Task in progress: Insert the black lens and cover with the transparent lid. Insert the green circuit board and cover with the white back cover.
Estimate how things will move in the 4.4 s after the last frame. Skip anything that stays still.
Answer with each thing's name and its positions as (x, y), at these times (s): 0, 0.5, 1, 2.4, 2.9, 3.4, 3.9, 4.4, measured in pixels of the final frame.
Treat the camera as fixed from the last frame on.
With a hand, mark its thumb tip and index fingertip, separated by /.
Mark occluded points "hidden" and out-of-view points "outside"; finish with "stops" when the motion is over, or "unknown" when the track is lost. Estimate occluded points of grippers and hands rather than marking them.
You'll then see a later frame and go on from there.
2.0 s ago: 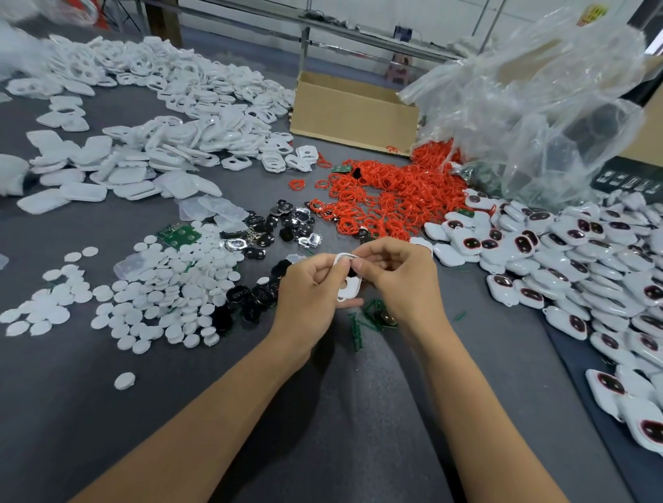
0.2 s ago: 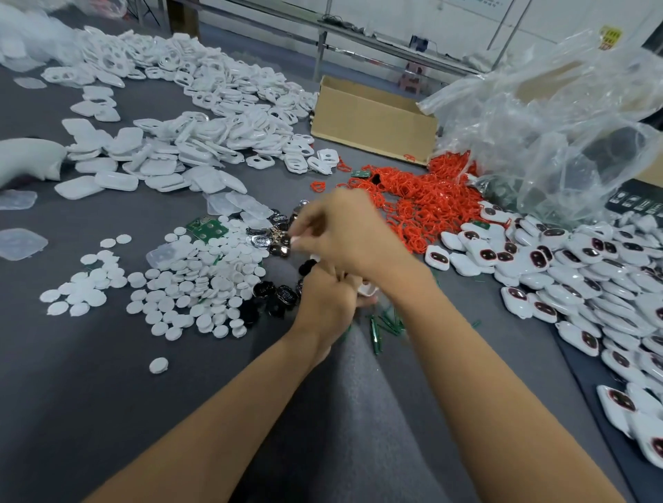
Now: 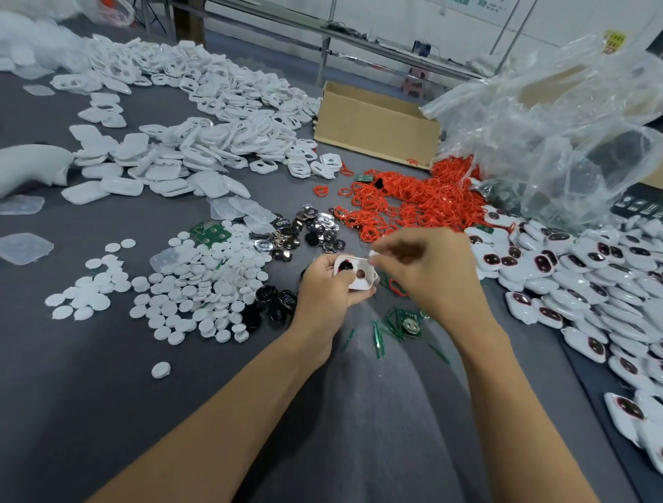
white front casing with black lens: (355, 273) (356, 274) (354, 275) (341, 273) (366, 277) stops
small white round button: (374, 255) (362, 272) (366, 274) hidden (373, 278) hidden hidden hidden
transparent lid: hidden hidden hidden (271, 197) (400, 255) (371, 278) stops
left hand: (349, 274)/(358, 263) (357, 276)/(364, 263) (364, 272)/(361, 264) (352, 284)/(362, 275) (371, 285)/(373, 266) (382, 302)/(383, 268) (382, 300)/(384, 267) (363, 274)/(375, 266)
right hand: (369, 259)/(369, 251) (365, 277)/(363, 270) (370, 276)/(367, 266) (274, 211)/(287, 211) (405, 260)/(406, 248) (384, 269)/(380, 256) (376, 275)/(384, 258) (412, 252)/(400, 254)

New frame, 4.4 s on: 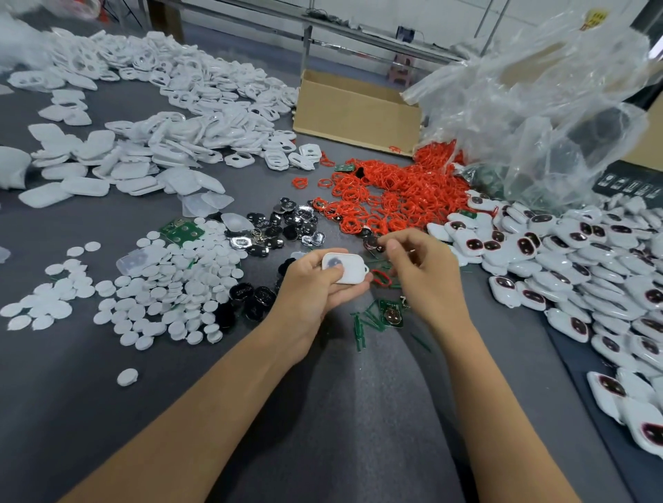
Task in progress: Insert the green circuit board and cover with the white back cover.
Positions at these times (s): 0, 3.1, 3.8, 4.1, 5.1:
green circuit board: (180, 232) (180, 232) (191, 234) (278, 209) (374, 276)
left hand: (340, 266)/(352, 257) (353, 276)/(345, 250) unknown
right hand: (390, 241)/(377, 243) (317, 205)/(301, 214) (197, 252)/(208, 237) (281, 204)/(263, 196) (378, 291)/(377, 259)

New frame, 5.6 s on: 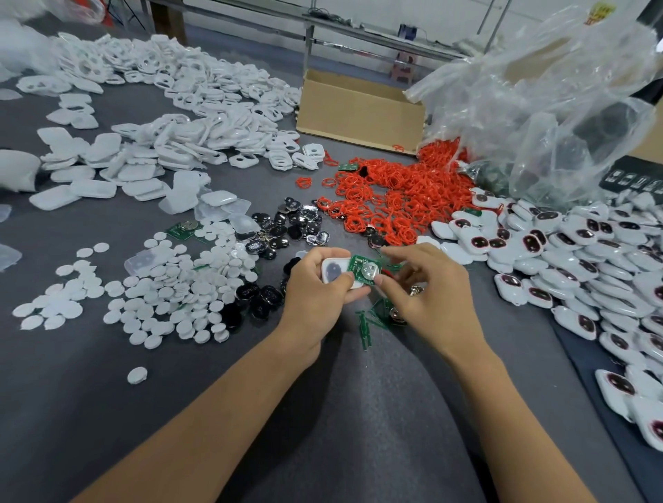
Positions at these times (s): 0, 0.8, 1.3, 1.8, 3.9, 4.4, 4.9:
white front casing with black lens: (338, 271) (351, 277) stops
white back cover: hidden hidden hidden hidden (263, 184) (368, 242) (384, 257)
left hand: (350, 277)/(352, 259) (373, 302)/(364, 264) (357, 296)/(366, 265) (356, 281)/(369, 264) (346, 271)/(356, 267) (345, 265)/(358, 262) (322, 239)/(361, 261)
right hand: (377, 277)/(377, 253) (367, 285)/(366, 268) (367, 285)/(367, 267) (366, 284)/(367, 267) (255, 188)/(255, 183) (371, 250)/(364, 228) (382, 260)/(373, 237)

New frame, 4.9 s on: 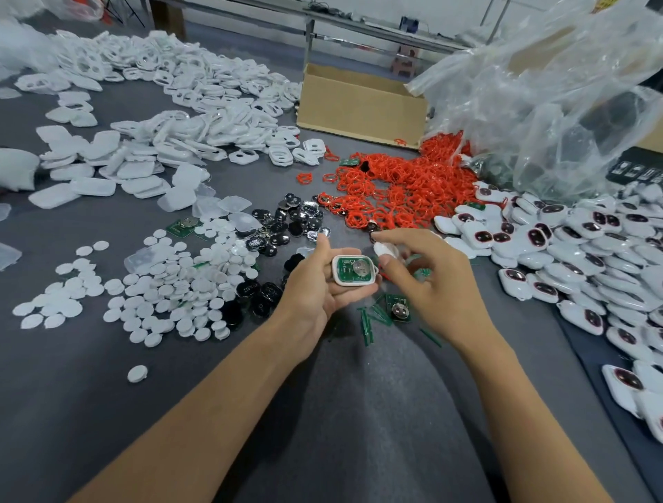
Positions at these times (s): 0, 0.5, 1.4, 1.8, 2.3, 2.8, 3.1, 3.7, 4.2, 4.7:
white front casing with black lens: (354, 270) (359, 280) (360, 271) (370, 273) (365, 268) (376, 270) (372, 272) (373, 268) (373, 258) (372, 254)
white back cover: (386, 252) (362, 270) (360, 268) (370, 271) (365, 266) (376, 268) (372, 271) (373, 267) hidden hidden
left hand: (323, 235)/(362, 257) (342, 253)/(367, 265) (350, 257)/(360, 241) (364, 264)/(376, 242) (368, 260)/(373, 247) (370, 265)/(374, 245) (367, 260)/(370, 244) (367, 267)/(370, 247) (366, 263)/(361, 233) (372, 273)/(367, 231)
right hand: (384, 255)/(375, 232) (362, 282)/(353, 246) (368, 267)/(359, 253) (378, 270)/(374, 255) (375, 268)/(371, 247) (382, 272)/(381, 262) (377, 265)/(375, 259) (373, 272)/(372, 257) (386, 273)/(378, 243) (378, 263)/(377, 232)

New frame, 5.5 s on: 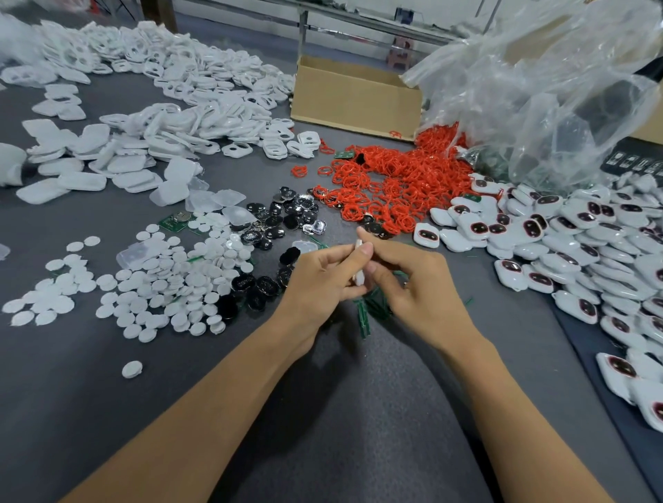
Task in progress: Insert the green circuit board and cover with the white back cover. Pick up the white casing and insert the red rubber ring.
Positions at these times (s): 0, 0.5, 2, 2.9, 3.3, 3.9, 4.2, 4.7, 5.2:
white front casing with black lens: (359, 262) (364, 265) (357, 278) (348, 268) (317, 246) (323, 256) stops
white back cover: (362, 263) (366, 265) (359, 278) (350, 268) (319, 246) (324, 256) stops
left hand: (370, 246)/(380, 253) (366, 240)/(385, 261) (357, 239)/(380, 277) (341, 234)/(368, 259) (297, 212)/(338, 236) (313, 221)/(355, 256) (315, 225)/(353, 257) stops
right hand: (368, 261)/(357, 228) (389, 258)/(364, 237) (347, 304)/(364, 264) (349, 283)/(347, 230) (371, 294)/(364, 282) (380, 274)/(366, 266) (380, 284)/(367, 278) (378, 278)/(379, 280) (384, 279)/(373, 276)

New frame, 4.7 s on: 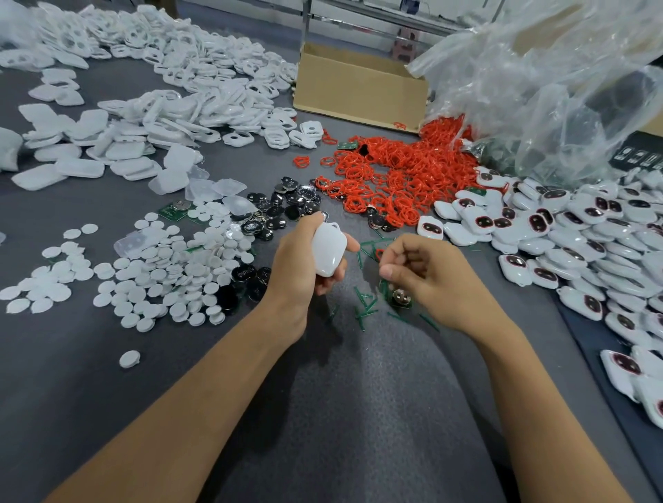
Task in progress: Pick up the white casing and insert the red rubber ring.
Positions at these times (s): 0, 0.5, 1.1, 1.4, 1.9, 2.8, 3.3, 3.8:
white front casing with black lens: (327, 249) (329, 250) (347, 259) (354, 260) (361, 261) (351, 281) (363, 272) (351, 277)
white back cover: (328, 249) (330, 250) (348, 259) (356, 261) (362, 262) (352, 282) (364, 273) (352, 278)
thin green strip: hidden (383, 272) (370, 245) (374, 244) (375, 250) hidden hidden hidden
left hand: (319, 215)/(359, 251) (319, 215)/(359, 251) (342, 219)/(377, 254) (357, 224)/(373, 264) (364, 231)/(382, 278) (361, 236)/(366, 291) (360, 243)/(362, 292) (352, 237)/(375, 291)
right hand: (381, 271)/(382, 273) (387, 272)/(376, 269) (375, 246)/(374, 240) (376, 243)/(377, 241) (382, 251)/(383, 256) (373, 261)/(375, 265) (374, 267)/(376, 271) (376, 257)/(377, 259)

